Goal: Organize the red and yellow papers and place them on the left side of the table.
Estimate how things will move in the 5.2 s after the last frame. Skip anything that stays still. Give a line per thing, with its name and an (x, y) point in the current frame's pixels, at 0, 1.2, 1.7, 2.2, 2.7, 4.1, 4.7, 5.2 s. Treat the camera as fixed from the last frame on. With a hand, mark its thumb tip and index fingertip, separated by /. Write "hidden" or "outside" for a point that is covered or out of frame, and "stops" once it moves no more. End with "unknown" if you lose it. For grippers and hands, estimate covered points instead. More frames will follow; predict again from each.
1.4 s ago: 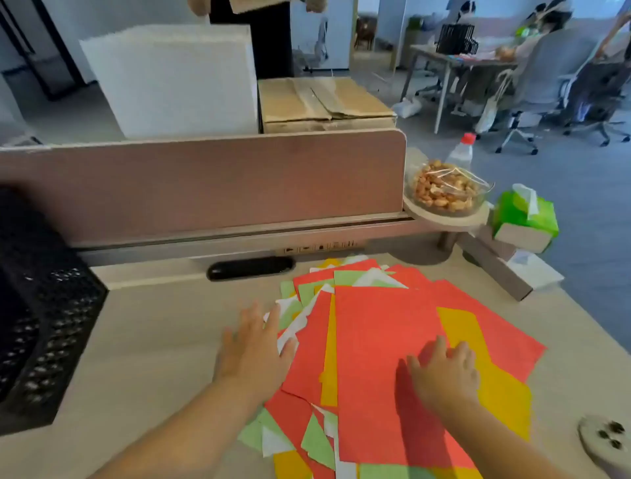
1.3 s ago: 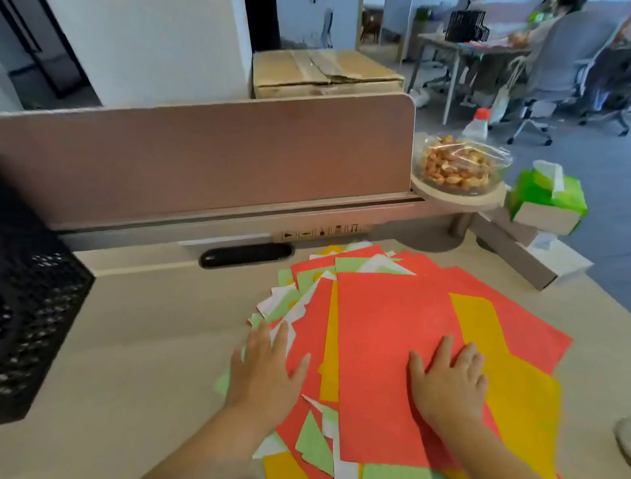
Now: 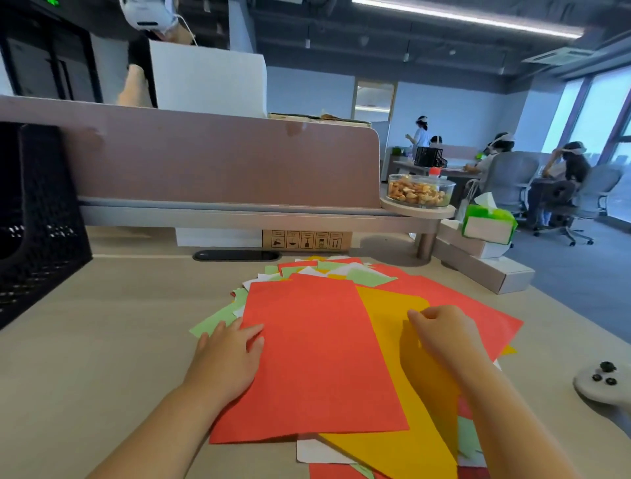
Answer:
few red paper sheets: (308, 360) (271, 329) (275, 333) (289, 341) (307, 339) (270, 375) (191, 422) outside
yellow paper sheet: (414, 380) (361, 351) (318, 401) (308, 422) (332, 419) (389, 401) (347, 398) outside
left hand: (263, 329)/(266, 313) (252, 347)/(233, 329) (255, 349)/(236, 327) (262, 347)/(248, 340) (227, 313)/(219, 296) (208, 345)/(218, 324) (131, 358)/(154, 347) outside
right hand: (410, 307)/(412, 321) (388, 338)/(396, 348) (383, 368)/(382, 373) (382, 387)/(389, 386) (362, 343)/(360, 333) (371, 339)/(372, 343) (345, 354)/(341, 359) (51, 455)/(60, 473)

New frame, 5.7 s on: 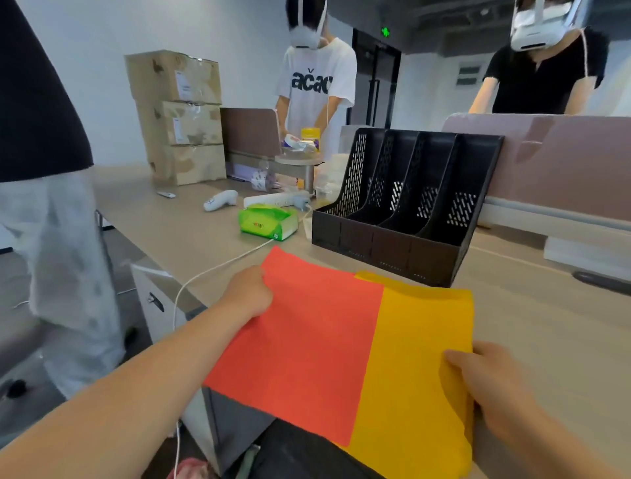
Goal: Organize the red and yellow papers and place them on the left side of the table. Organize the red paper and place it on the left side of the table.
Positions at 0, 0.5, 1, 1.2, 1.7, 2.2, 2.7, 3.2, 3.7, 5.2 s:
few red paper sheets: (301, 341) (283, 299) (281, 293) (282, 298) (257, 276) hidden hidden hidden hidden hidden
yellow paper sheet: (409, 375) (389, 357) (386, 361) (386, 364) (391, 376) (391, 376) (391, 376) hidden hidden hidden
left hand: (257, 287)/(260, 272) (246, 261)/(258, 257) (247, 258)/(256, 252) (273, 261)/(286, 252) (444, 284)/(459, 285) outside outside outside outside outside
right hand: (442, 348)/(439, 353) (450, 346)/(445, 365) (453, 359)/(448, 377) (449, 356)/(452, 377) (614, 394)/(598, 398) outside outside outside outside outside

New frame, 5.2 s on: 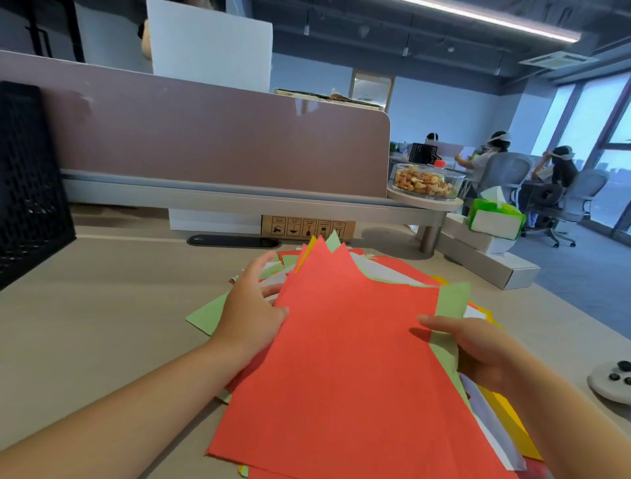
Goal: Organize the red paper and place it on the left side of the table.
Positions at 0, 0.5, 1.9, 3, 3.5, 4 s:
stack of red paper: (350, 370) (337, 345) (343, 336) (338, 335) (332, 338) (321, 341)
stack of green paper: (449, 321) (448, 297) (458, 285) (444, 301) (377, 292) (377, 292)
left hand: (287, 311)/(283, 252) (277, 277)/(282, 276) (270, 296)/(273, 288) (278, 310)/(281, 294) (284, 310)/(283, 296) (273, 315)/(277, 308)
right hand: (412, 322)/(404, 326) (412, 327)/(404, 317) (421, 325)/(417, 312) (424, 327)/(428, 320) (432, 310)/(411, 306) (382, 290)/(376, 324)

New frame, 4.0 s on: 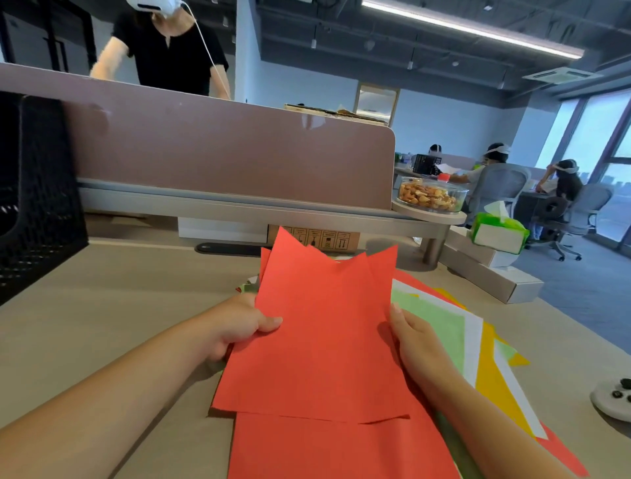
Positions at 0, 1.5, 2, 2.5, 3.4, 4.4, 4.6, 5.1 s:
stack of red paper: (325, 351) (217, 221) (221, 193) (205, 245) (187, 252) (186, 181) (196, 234) (170, 177)
left hand: (279, 323)/(283, 316) (29, 134)/(56, 138) (63, 135)/(71, 117) (74, 131)/(63, 113) (12, 153)/(27, 148) (17, 134)/(27, 132) (36, 148)/(45, 142) outside
right hand: (387, 302)/(379, 335) (226, 172)/(217, 173) (233, 160)/(216, 168) (221, 150)/(210, 146) (171, 210)/(167, 206) (163, 173)/(147, 182) (155, 177)/(154, 171) (160, 176)/(135, 178)

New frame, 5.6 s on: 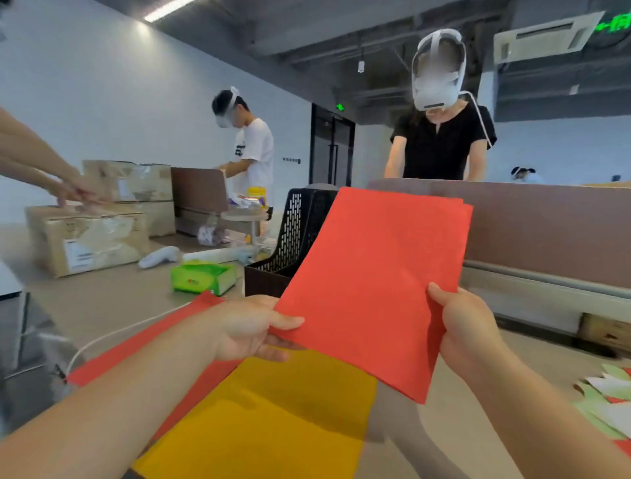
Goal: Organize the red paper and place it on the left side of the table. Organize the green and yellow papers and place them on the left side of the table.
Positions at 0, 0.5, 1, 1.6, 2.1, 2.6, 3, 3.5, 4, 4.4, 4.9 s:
stack of red paper: (380, 286) (199, 350) (181, 352) stops
left hand: (305, 325)/(314, 320) (119, 370)/(128, 354) (140, 340)/(138, 315) (523, 389)/(526, 371) outside outside outside outside outside outside outside
right hand: (423, 287)/(416, 280) (253, 363)/(250, 359) (263, 355)/(266, 352) outside outside outside outside outside outside outside unknown

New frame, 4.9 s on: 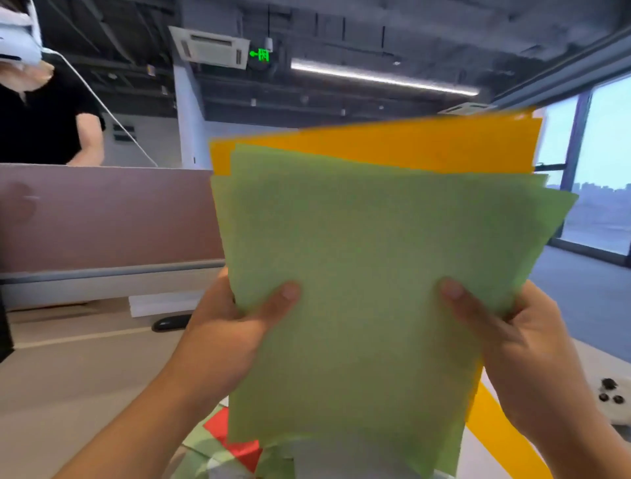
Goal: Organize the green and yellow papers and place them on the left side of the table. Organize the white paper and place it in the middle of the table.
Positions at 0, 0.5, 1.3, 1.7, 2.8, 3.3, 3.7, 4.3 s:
stack of green paper: (365, 301) (355, 311) outside outside outside outside stops
yellow paper sheet: (414, 146) (241, 216) hidden hidden hidden outside hidden hidden
white paper sheets: (355, 459) (355, 459) (355, 459) (355, 459) (355, 459) (355, 459) (348, 436) (345, 450)
left hand: (294, 289)/(295, 262) (272, 314)/(283, 305) outside unknown
right hand: (452, 290)/(428, 281) (424, 289)/(416, 273) outside outside outside (376, 374)/(364, 383) (376, 361)/(380, 348) (381, 371)/(388, 358)

